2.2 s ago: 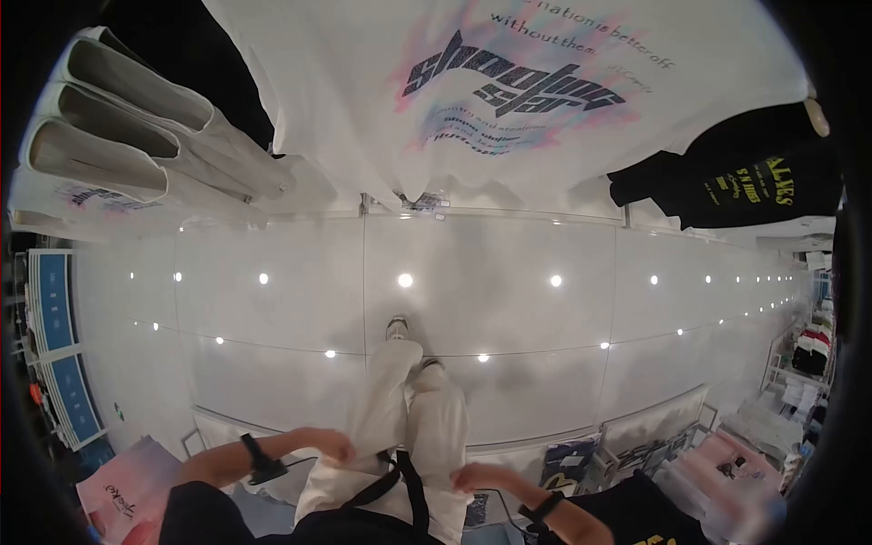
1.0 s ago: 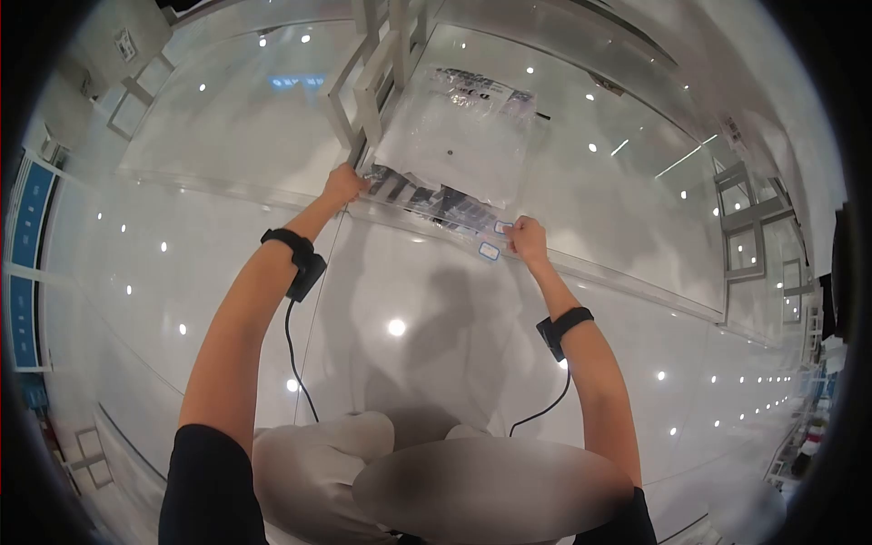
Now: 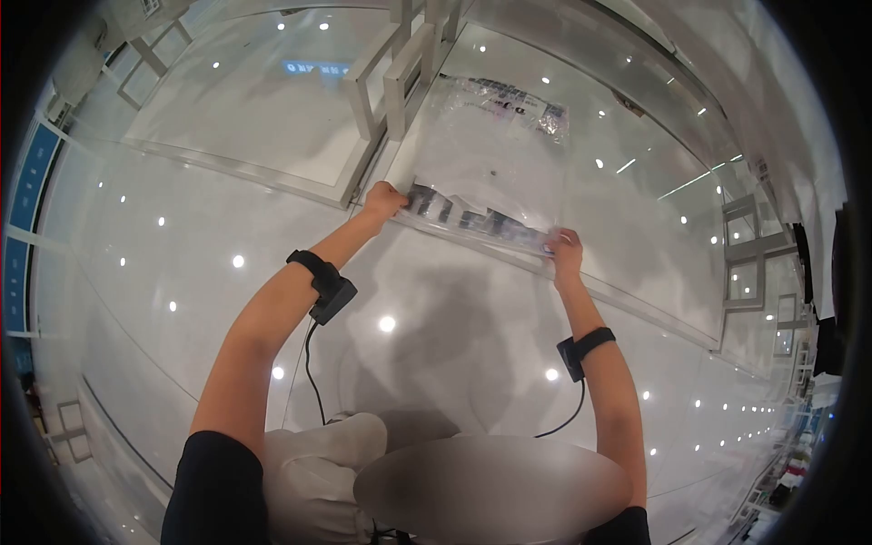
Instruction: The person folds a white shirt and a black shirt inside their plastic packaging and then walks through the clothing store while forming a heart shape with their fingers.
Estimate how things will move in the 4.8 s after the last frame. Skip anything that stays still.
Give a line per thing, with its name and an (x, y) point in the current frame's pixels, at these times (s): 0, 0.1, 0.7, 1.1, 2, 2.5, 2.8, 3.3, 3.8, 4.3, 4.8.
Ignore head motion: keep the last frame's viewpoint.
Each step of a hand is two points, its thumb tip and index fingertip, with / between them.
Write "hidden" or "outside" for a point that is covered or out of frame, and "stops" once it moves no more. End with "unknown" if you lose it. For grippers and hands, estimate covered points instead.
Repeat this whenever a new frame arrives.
white shirt in clear bag: (493, 166) (486, 173) (493, 160) (487, 163) (622, 243) (637, 238) stops
white shirt in HTFY bag with black zipper: (466, 219) (466, 219) (466, 219) (466, 219) (466, 219) (499, 163) (490, 170) (507, 209) (558, 211) (548, 222) (518, 228)
left hand: (404, 201)/(396, 201) (394, 202)/(385, 202) (384, 191)/(377, 197) (380, 186)/(371, 188) (545, 269)/(538, 268) (411, 178)/(390, 168) (408, 188)/(396, 189) (447, 279)/(442, 286) (444, 188)/(438, 187) (446, 273)/(439, 274) (425, 188)/(397, 181)
right hand: (546, 240)/(554, 232) (532, 241)/(543, 231) (541, 228)/(540, 228) (541, 235)/(541, 239) (619, 308)/(610, 308) (569, 285)/(554, 302) (516, 244)/(502, 259) (532, 255)/(546, 256) (617, 266)/(626, 267) (548, 265)/(561, 265) (511, 288)/(521, 286)

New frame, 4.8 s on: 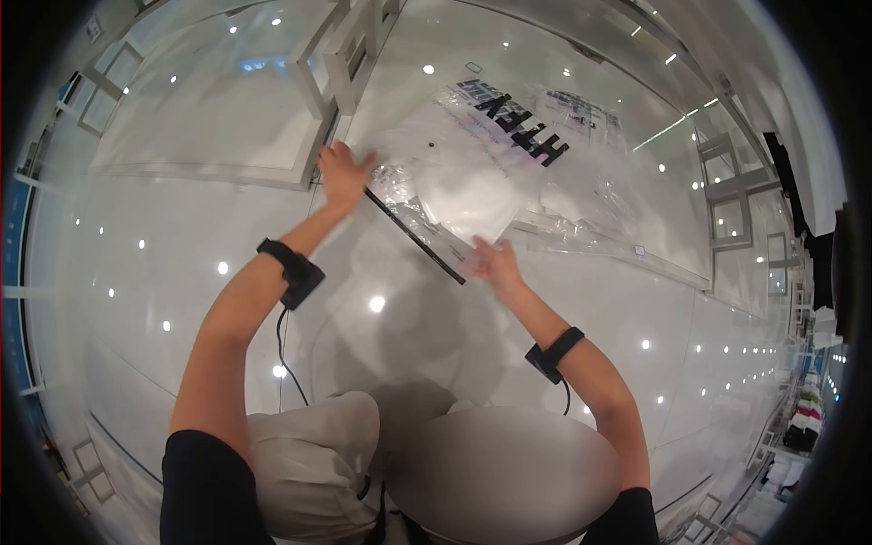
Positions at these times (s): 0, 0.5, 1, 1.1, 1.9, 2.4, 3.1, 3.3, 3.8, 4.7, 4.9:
white shirt in clear bag: (589, 174) (589, 174) (589, 174) (589, 174) (596, 181) (576, 190) (438, 146) (425, 134) (414, 121) (427, 117) (430, 115)
white shirt in HTFY bag with black zipper: (466, 174) (446, 131) (434, 121) (432, 122) (425, 181) stops
left hand: (373, 153)/(344, 151) (349, 167)/(348, 167) (338, 160)/(340, 160) (337, 162)/(339, 162) (426, 154)/(421, 158) (526, 203)/(533, 180) (365, 168)/(370, 143) (356, 155)/(359, 135) (347, 163)/(339, 167) (361, 139)/(352, 114) (374, 142)/(366, 120)
right hand: (474, 240)/(487, 238) (502, 180)/(505, 166) (499, 190)/(506, 186) (497, 193)/(502, 189) (592, 240)/(581, 245) (557, 246)/(548, 243) (502, 215)/(504, 207) (500, 196)/(503, 188) (496, 201)/(497, 202) (496, 185)/(517, 177) (480, 185)/(502, 169)

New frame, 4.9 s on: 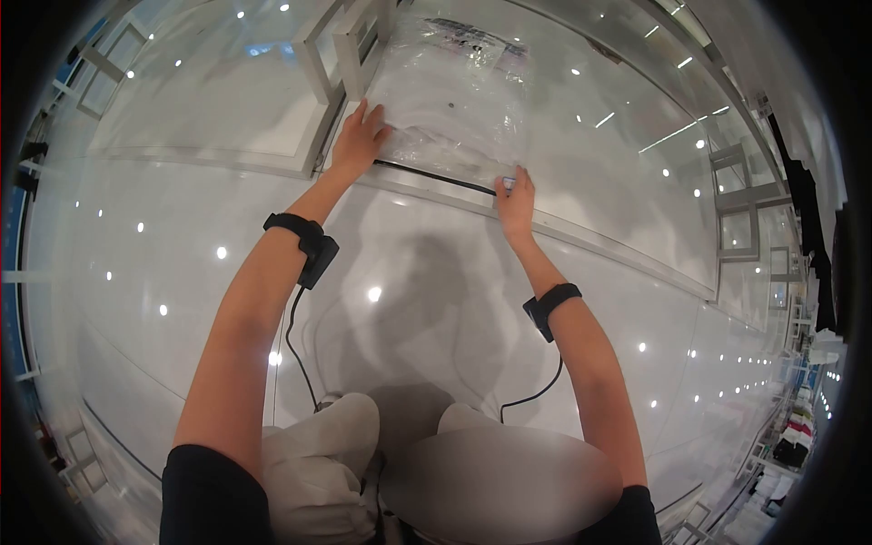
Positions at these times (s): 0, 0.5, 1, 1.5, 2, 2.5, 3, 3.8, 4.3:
white shirt in clear bag: (451, 102) (457, 99) (455, 98) (455, 99) (454, 97) (477, 96) (727, 93) hidden hidden
left hand: (386, 129)/(378, 105) (393, 160)/(367, 110) (382, 166)/(361, 112) (362, 162)/(359, 118) (366, 162)/(360, 118) (389, 156)/(384, 113) (717, 286)/(723, 276) unknown
right hand: (496, 180)/(520, 164) (496, 197)/(525, 173) (502, 203)/(518, 192) (510, 200)/(520, 179) (506, 195)/(521, 173) (525, 185)/(542, 164) (701, 387)/(697, 381) unknown

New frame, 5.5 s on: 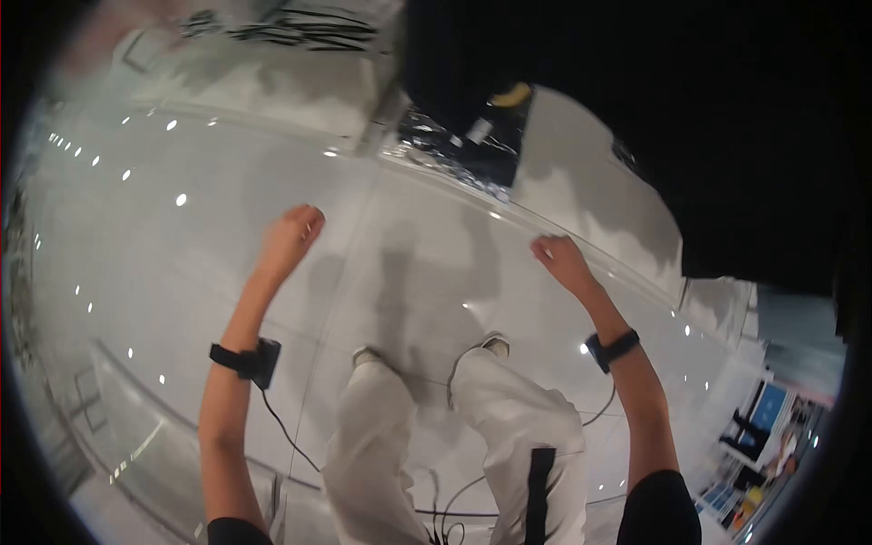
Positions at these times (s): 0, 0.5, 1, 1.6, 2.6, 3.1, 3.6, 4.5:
bagged black shirt with yellow logo, white zipper: (463, 139) (469, 126) (465, 121) (487, 123) (549, 159) (516, 149) (492, 140) (471, 172)
bagged black shirt with yellow logo, black zipper: hidden hidden hidden (456, 160) (467, 134) (464, 136) (464, 136) hidden
left hand: (318, 224)/(316, 221) (398, 131)/(379, 125) (403, 140)/(394, 144) (442, 103)/(443, 103) (417, 137)/(400, 130) (459, 129)/(447, 120) (441, 142)/(431, 144) (380, 143)/(363, 140)
right hand: (536, 249)/(536, 249) (531, 206)/(530, 207) (500, 174)/(511, 179) (535, 161)/(534, 162) (579, 216)/(580, 212) (544, 205)/(550, 190) (539, 178)/(547, 162) (520, 195)/(531, 208)

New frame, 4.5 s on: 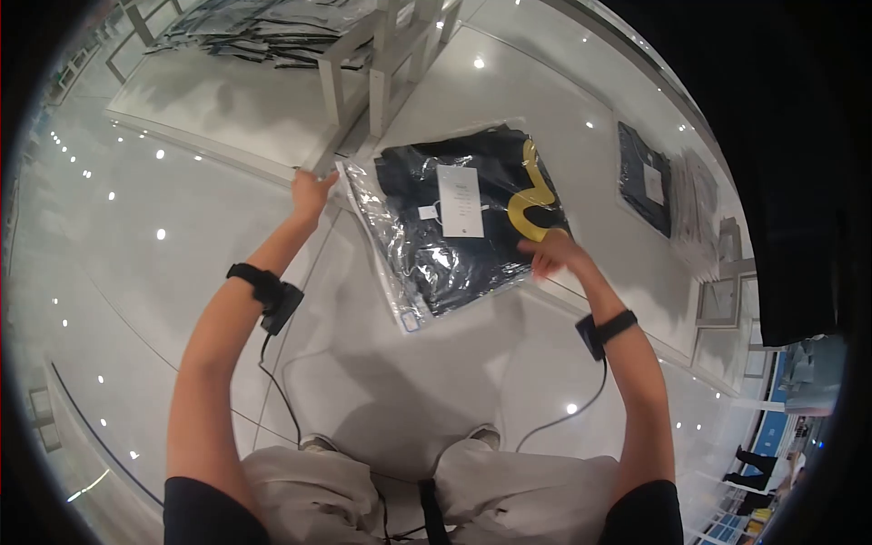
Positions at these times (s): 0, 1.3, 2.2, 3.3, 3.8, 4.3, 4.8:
bagged black shirt with yellow logo, white zipper: (456, 218) (445, 215) (453, 214) (444, 161) (448, 162) (452, 168) (452, 168)
small white scrap: hidden hidden hidden (342, 163) (342, 163) (328, 165) (313, 167)
left hand: (342, 176)/(324, 174) (387, 247)/(397, 250) (385, 250)/(401, 255) (396, 202)/(394, 211) (369, 198)/(364, 209) (342, 164)/(346, 164) (303, 174)/(301, 172)
right hand: (519, 247)/(532, 264) (490, 105)/(497, 96) (536, 236)/(544, 251) (515, 185)/(520, 175) (531, 182)/(541, 178) (528, 165)/(538, 164) (429, 164)/(426, 164)

